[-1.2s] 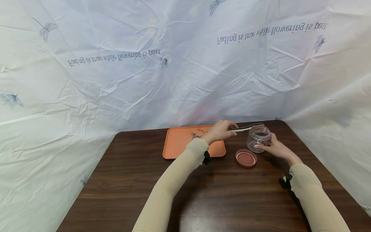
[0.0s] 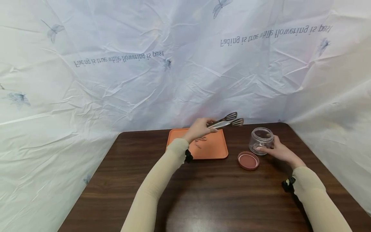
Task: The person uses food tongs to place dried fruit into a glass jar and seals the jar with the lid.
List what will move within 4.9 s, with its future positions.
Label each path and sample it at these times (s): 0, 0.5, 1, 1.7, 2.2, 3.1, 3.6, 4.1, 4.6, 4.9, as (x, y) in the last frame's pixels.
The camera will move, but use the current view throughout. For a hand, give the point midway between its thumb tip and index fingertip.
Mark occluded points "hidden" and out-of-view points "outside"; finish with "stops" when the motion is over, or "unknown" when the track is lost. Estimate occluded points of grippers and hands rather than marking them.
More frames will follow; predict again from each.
metal food tongs: (224, 122) (202, 122) (198, 128) (197, 132) (197, 133) (197, 132) (196, 129) (190, 129) stops
left hand: (220, 127) (200, 126) (196, 133) (194, 138) (196, 139) (195, 138) (192, 134) (187, 134) stops

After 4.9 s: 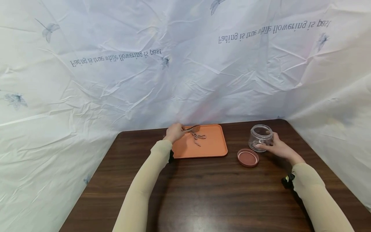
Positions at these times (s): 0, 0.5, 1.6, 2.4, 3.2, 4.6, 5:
metal food tongs: (191, 130) (189, 124) (229, 107) (251, 119) (250, 126) (189, 125) (190, 128)
dried fruit strip: hidden hidden (238, 108) (260, 122) (261, 131) hidden hidden
left hand: (186, 132) (185, 127) (224, 111) (246, 124) (245, 131) (185, 131) (184, 130)

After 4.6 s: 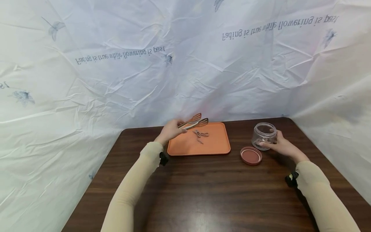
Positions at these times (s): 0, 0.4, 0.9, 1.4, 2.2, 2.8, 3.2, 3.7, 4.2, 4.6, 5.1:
metal food tongs: (192, 122) (193, 125) (196, 131) (197, 132) (196, 132) (195, 132) (194, 120) (202, 112) (226, 106) (245, 103) (254, 108)
small bunch of dried fruit strips: (205, 134) (205, 134) hidden hidden (205, 133) (204, 133) (204, 120) (215, 110) (242, 104) (263, 100) (273, 106)
left hand: (188, 128) (188, 128) (190, 132) (191, 132) (190, 133) (190, 132) (188, 123) (197, 114) (220, 108) (238, 106) (246, 110)

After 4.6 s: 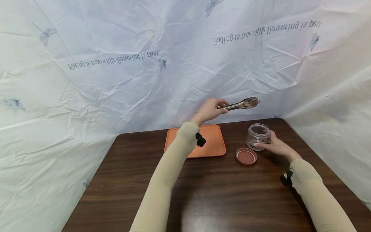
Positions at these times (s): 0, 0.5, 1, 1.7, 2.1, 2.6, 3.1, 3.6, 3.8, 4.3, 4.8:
metal food tongs: (238, 105) (247, 109) (247, 121) (247, 122) (247, 121) (242, 120) (222, 114) (203, 107) (198, 105) (186, 111) (179, 120)
small bunch of dried fruit strips: (255, 102) (265, 107) (261, 122) (260, 126) hidden hidden hidden hidden hidden hidden hidden
left hand: (231, 108) (239, 112) (240, 122) (240, 124) (240, 123) (236, 122) (217, 116) (198, 110) (194, 108) (181, 114) (174, 124)

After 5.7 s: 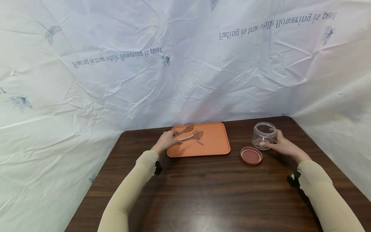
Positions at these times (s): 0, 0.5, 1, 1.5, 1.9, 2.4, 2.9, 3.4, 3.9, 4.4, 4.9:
metal food tongs: (186, 134) (187, 136) (187, 135) (187, 135) (187, 135) (182, 131) (172, 117) (172, 106) (195, 94) (220, 84) (239, 83)
dried fruit strips: (196, 135) (196, 135) (196, 135) (196, 135) (196, 134) (191, 128) (181, 113) (181, 101) (205, 89) (232, 78) (253, 77)
left hand: (182, 139) (183, 141) (182, 141) (181, 140) (181, 140) (177, 136) (167, 122) (167, 111) (189, 99) (213, 89) (232, 89)

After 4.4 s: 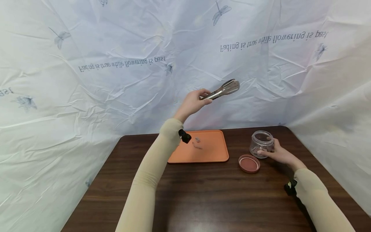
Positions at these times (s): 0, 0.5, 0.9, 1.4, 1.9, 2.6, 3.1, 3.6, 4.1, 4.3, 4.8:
metal food tongs: (220, 92) (238, 92) (246, 108) (250, 123) (249, 130) (249, 132) (251, 133) (252, 134) (253, 134) (251, 131) (225, 123)
dried fruit strips: (232, 86) (251, 86) (259, 104) (262, 122) (262, 130) (262, 132) hidden hidden hidden hidden hidden
left hand: (214, 96) (231, 97) (240, 112) (244, 126) (243, 134) (244, 135) (246, 136) (247, 137) (247, 136) (245, 134) (220, 125)

